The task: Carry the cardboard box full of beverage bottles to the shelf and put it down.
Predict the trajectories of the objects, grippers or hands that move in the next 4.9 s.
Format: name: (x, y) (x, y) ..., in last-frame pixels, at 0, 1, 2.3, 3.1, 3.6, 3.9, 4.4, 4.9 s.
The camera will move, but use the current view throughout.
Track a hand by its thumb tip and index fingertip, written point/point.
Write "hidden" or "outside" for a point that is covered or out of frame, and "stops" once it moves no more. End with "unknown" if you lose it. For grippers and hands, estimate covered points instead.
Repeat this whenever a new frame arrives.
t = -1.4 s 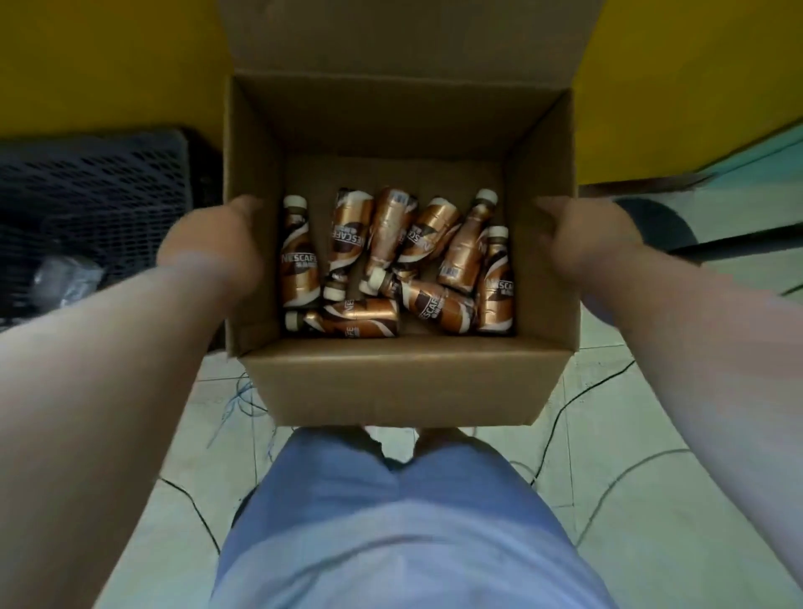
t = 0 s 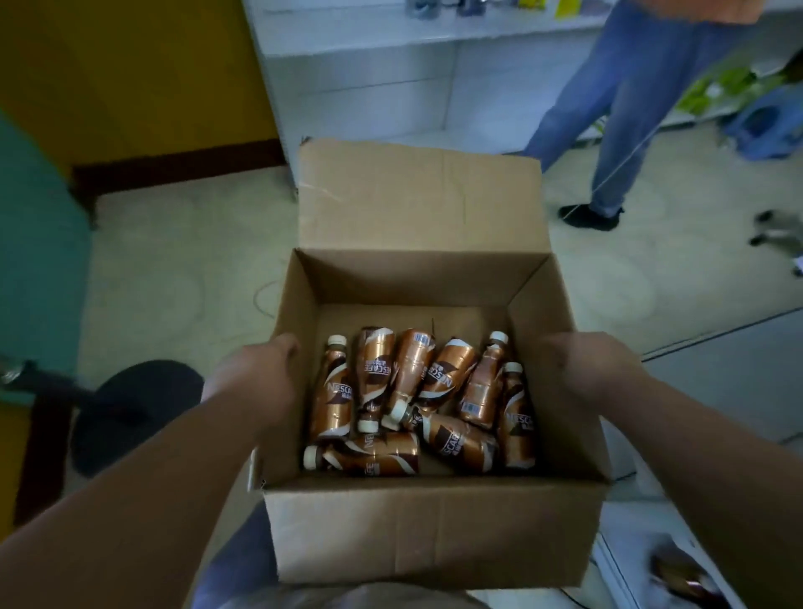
open cardboard box: (427, 370) (586, 247) outside outside outside outside outside (712, 247)
left hand: (279, 370)/(296, 337) (561, 135)/(573, 133) outside outside outside outside outside outside
right hand: (563, 360)/(546, 340) (728, 234)/(724, 232) outside outside outside outside outside (745, 178)/(735, 185)

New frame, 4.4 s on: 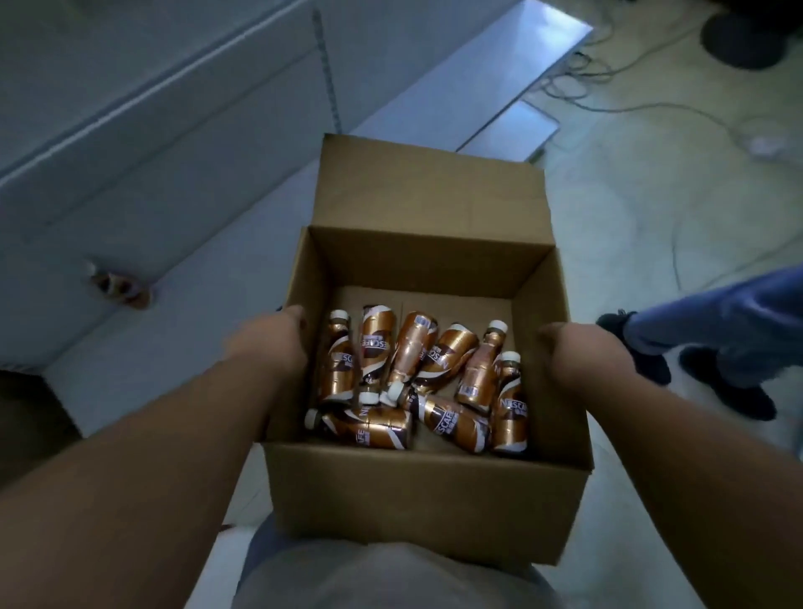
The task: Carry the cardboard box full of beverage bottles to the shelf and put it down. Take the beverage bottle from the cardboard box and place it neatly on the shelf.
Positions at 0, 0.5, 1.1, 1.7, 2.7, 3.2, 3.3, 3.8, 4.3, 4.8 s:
open cardboard box: (429, 352) (458, 345) (438, 390) stops
brown Nescafe coffee bottle: (364, 424) (364, 424) (364, 424) (396, 406) (366, 372) (159, 331) (150, 322) (146, 294) (139, 282) (137, 278)
brown Nescafe coffee bottle: (445, 419) (445, 419) (445, 419) (424, 424) (421, 379) (232, 302) (212, 290) (199, 276) (183, 270) (164, 258)
left hand: (292, 350)/(302, 324) (381, 321)/(390, 308) (387, 359)/(396, 351) (397, 389)/(405, 382) (360, 377)/(368, 359) (164, 294)/(152, 282) (149, 291)/(137, 280) (161, 267)/(152, 258) (131, 259)/(136, 249) (128, 252)/(131, 241)
right hand: (555, 355)/(542, 327) (524, 387)/(530, 367) (485, 430)/(494, 417) (424, 410)/(431, 407) (412, 368)/(412, 372) (207, 298)/(218, 287) (185, 283)/(196, 274) (170, 266)/(182, 251) (165, 258)/(167, 245) (140, 239)/(143, 228)

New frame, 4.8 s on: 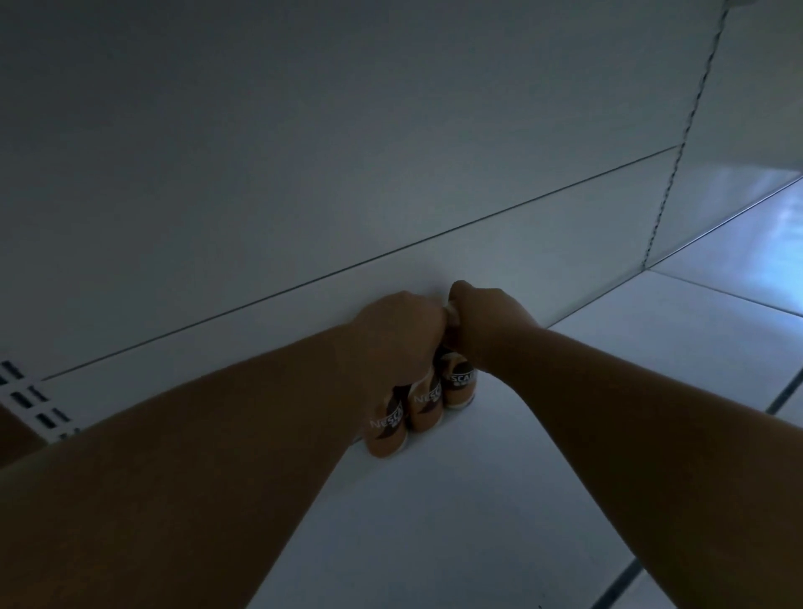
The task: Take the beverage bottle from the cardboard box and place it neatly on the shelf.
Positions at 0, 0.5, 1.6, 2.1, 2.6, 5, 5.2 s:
brown Nescafe coffee bottle: hidden hidden hidden outside outside (560, 325) (646, 353)
brown Nescafe coffee bottle: outside outside outside outside outside (521, 329) (508, 304)
brown Nescafe coffee bottle: (424, 387) hidden hidden hidden hidden (431, 354) (431, 354)
brown Nescafe coffee bottle: (458, 367) hidden hidden hidden hidden (462, 335) (462, 335)
left hand: (430, 338)/(436, 325) (488, 381)/(489, 351) outside outside outside (515, 298)/(514, 289) (581, 316)/(575, 303)
right hand: (447, 324)/(456, 309) (546, 338)/(545, 286) outside outside outside (537, 300)/(550, 272) (645, 305)/(653, 271)

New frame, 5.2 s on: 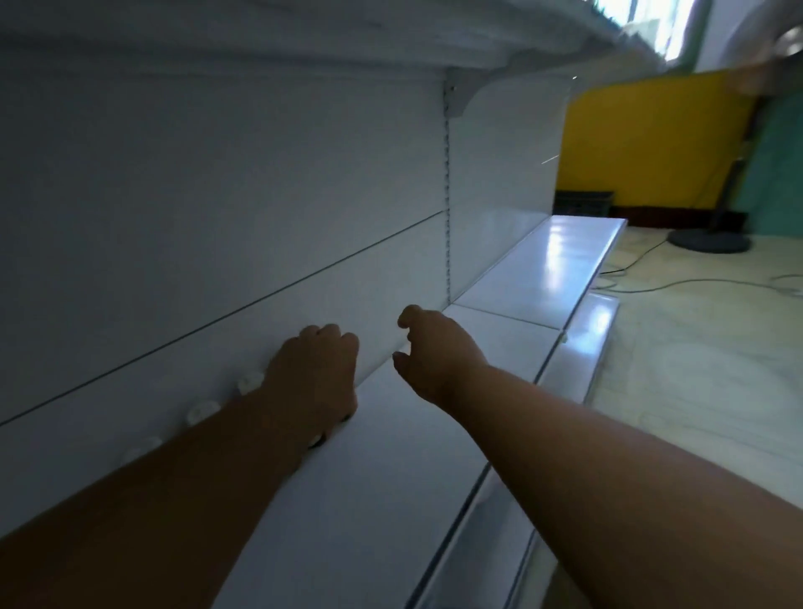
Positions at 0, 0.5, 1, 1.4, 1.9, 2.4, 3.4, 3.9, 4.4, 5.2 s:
brown Nescafe coffee bottle: outside outside outside outside outside (704, 561) (391, 389) (372, 369) (366, 362) (355, 345)
brown Nescafe coffee bottle: outside outside outside outside outside outside (437, 385) (402, 348) (386, 337) (380, 325)
left hand: (354, 368)/(348, 358) outside outside outside outside (738, 562)/(720, 541) (418, 371)/(404, 385) (387, 339)/(386, 318) (366, 329)/(363, 312) (479, 356)/(470, 334)
right hand: (397, 351)/(403, 322) outside outside outside outside outside/(801, 568) (415, 342)/(420, 348) (395, 334)/(401, 329) (377, 329)/(384, 318) (500, 326)/(501, 291)

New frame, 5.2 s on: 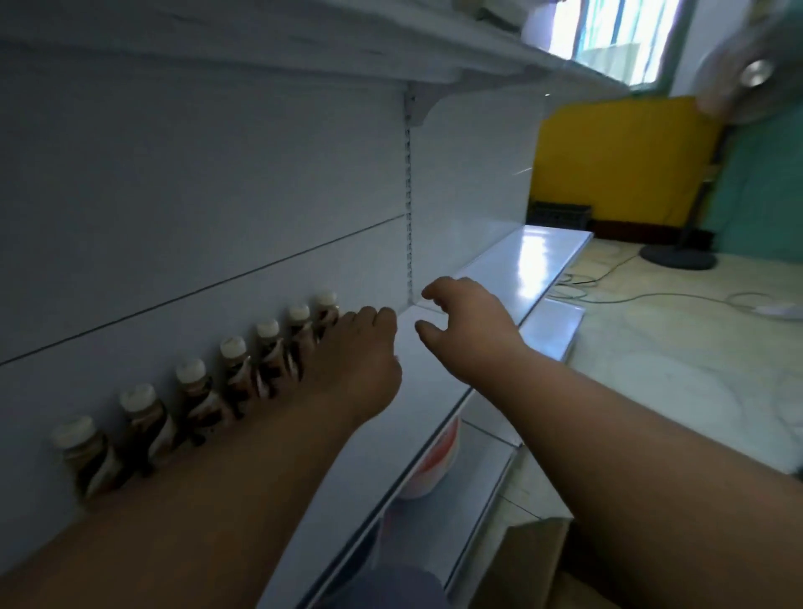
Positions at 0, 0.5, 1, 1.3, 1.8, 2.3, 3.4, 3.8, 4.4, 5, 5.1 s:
brown Nescafe coffee bottle: outside outside outside outside outside (662, 510) (376, 339) (371, 344) (358, 312) (357, 320) (346, 306)
brown Nescafe coffee bottle: outside outside outside outside outside (747, 544) (412, 344) (405, 338) (383, 309) (374, 304) (367, 298)
left hand: (399, 349)/(393, 328) outside outside outside outside (659, 485)/(676, 509) (386, 322)/(377, 321) (377, 320)/(378, 300) (373, 293)/(368, 279) (360, 292)/(361, 270) (359, 292)/(356, 275)
right hand: (417, 321)/(423, 290) (765, 606)/(755, 552) outside outside outside (739, 493)/(723, 524) (402, 326)/(414, 323) (393, 321)/(390, 301) (379, 294)/(387, 282) (376, 293)/(379, 274) (375, 293)/(377, 274)

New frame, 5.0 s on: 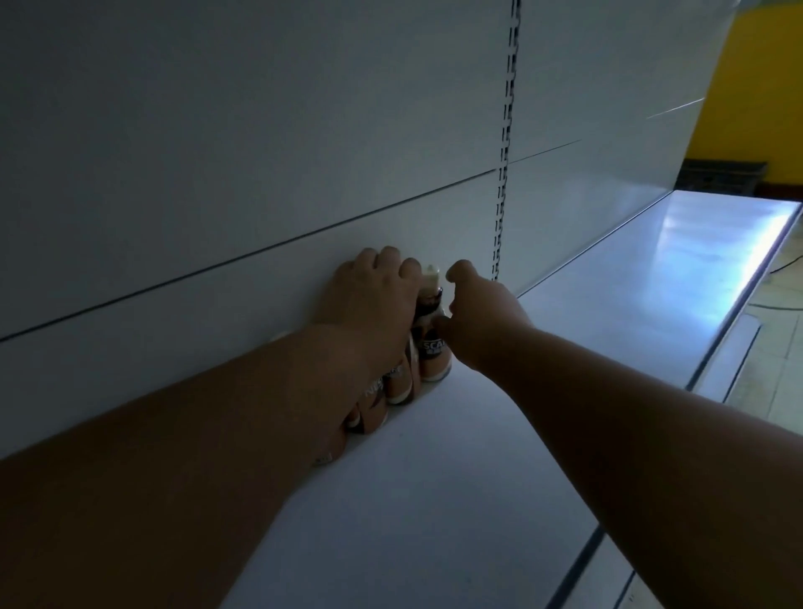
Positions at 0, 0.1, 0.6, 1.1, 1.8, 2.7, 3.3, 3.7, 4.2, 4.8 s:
brown Nescafe coffee bottle: outside outside outside outside outside (42, 586) (102, 547) (110, 541) (109, 542) (107, 551)
brown Nescafe coffee bottle: (248, 453) (248, 453) (248, 453) (248, 453) (248, 453) (237, 452) (262, 446) (260, 443) (266, 441) (268, 441)
brown Nescafe coffee bottle: (399, 358) (378, 335) stops
brown Nescafe coffee bottle: (432, 329) (420, 317) stops
brown Nescafe coffee bottle: (53, 519) (53, 519) (53, 519) (40, 579) (87, 549) (99, 562) stops
left hand: (408, 309)/(411, 271) (403, 315)/(400, 284) outside/(81, 553) outside outside (119, 442)/(138, 400) (167, 423)/(167, 390) (180, 430)/(154, 396) (179, 424)/(161, 390) (207, 404)/(177, 371)
right hand: (436, 313)/(445, 277) (433, 317)/(439, 281) (159, 520)/(199, 438) outside (28, 483)/(19, 451) (173, 417)/(169, 372) (208, 388)/(197, 374) (200, 391)/(199, 360) (209, 383)/(200, 357) (217, 382)/(227, 344)

